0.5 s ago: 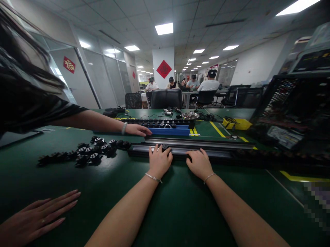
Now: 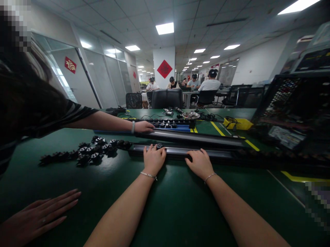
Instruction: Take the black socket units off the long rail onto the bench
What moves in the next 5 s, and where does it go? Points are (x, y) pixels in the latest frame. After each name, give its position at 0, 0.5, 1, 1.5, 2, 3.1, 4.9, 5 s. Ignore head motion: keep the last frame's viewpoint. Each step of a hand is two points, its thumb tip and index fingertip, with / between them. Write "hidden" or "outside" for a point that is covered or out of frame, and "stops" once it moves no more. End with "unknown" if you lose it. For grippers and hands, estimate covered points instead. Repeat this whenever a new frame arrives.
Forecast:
black socket unit: (159, 146) (155, 146) (151, 145) (148, 145) (145, 145) (135, 144) hidden hidden
left hand: (164, 151)/(165, 148) (158, 149)/(160, 149) (155, 148)/(156, 149) (151, 147)/(152, 149) (149, 147)/(151, 147) (139, 145)/(140, 145) unknown

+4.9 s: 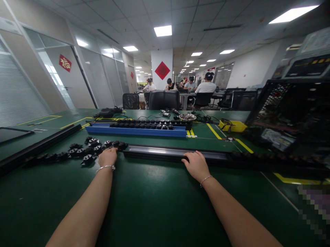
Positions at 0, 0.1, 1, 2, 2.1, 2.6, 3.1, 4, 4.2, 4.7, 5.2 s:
black socket unit: hidden hidden hidden (226, 153) (225, 153) (217, 152) (215, 153) (203, 152) (202, 153) (192, 152) (188, 152)
right hand: (183, 159)/(183, 157) (183, 159)/(183, 157) (184, 155)/(184, 158) (223, 153)/(227, 149) (222, 153)/(225, 148) (214, 153)/(218, 146) (210, 152)/(215, 151) (199, 152)/(203, 149) (197, 153)/(200, 149) (192, 155)/(192, 149) (190, 156)/(188, 149)

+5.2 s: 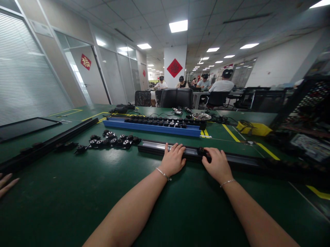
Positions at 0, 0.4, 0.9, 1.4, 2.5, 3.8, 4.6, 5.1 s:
black socket unit: (203, 152) (198, 151) (194, 151) (193, 150) (189, 149) (179, 147) (171, 145) (170, 145)
left hand: (186, 159)/(187, 149) (185, 161)/(189, 152) (189, 162)/(197, 155) (192, 161)/(200, 153) (194, 163)/(194, 151) (184, 152)/(185, 148) (175, 149)/(177, 147) (176, 150)/(176, 147)
right hand: (205, 156)/(203, 149) (202, 157)/(201, 151) (203, 159)/(198, 150) (206, 159)/(197, 150) (204, 161)/(200, 156) (199, 159)/(202, 159) stops

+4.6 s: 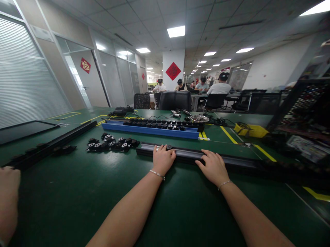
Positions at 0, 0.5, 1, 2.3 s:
black socket unit: (169, 148) (168, 147) (166, 147) (160, 145)
left hand: (173, 152)/(175, 150) (175, 153)/(174, 149) (173, 151)/(172, 147) (165, 148)/(166, 148)

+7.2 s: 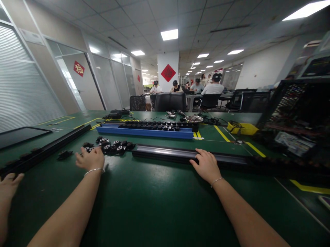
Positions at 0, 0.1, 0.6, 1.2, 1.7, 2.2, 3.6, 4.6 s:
black socket unit: hidden hidden hidden (254, 158) (254, 158) (253, 158) (243, 157) (236, 156)
left hand: (97, 148)/(97, 149) (112, 144)/(112, 143) (169, 152)/(168, 146) (172, 156)/(172, 151) (172, 156)/(170, 155) (172, 157)/(170, 155) (172, 156)/(170, 155) (172, 156)/(171, 149)
right hand: (191, 159)/(194, 160) (191, 159)/(194, 160) (217, 152)/(218, 146) (245, 156)/(261, 154) (247, 157)/(258, 154) (246, 157)/(252, 154) (237, 156)/(243, 153) (231, 156)/(236, 152)

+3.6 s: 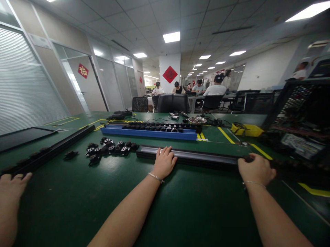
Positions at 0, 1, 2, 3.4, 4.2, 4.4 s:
black socket unit: (249, 159) (242, 158) (234, 158) (223, 157) (216, 157) (214, 157)
left hand: (176, 158)/(174, 157) (176, 157)/(175, 150) stops
right hand: (242, 158)/(249, 156) (237, 158)/(241, 154) (228, 156)/(237, 155) (217, 156)/(223, 155) (213, 158)/(217, 155) (212, 158)/(215, 155)

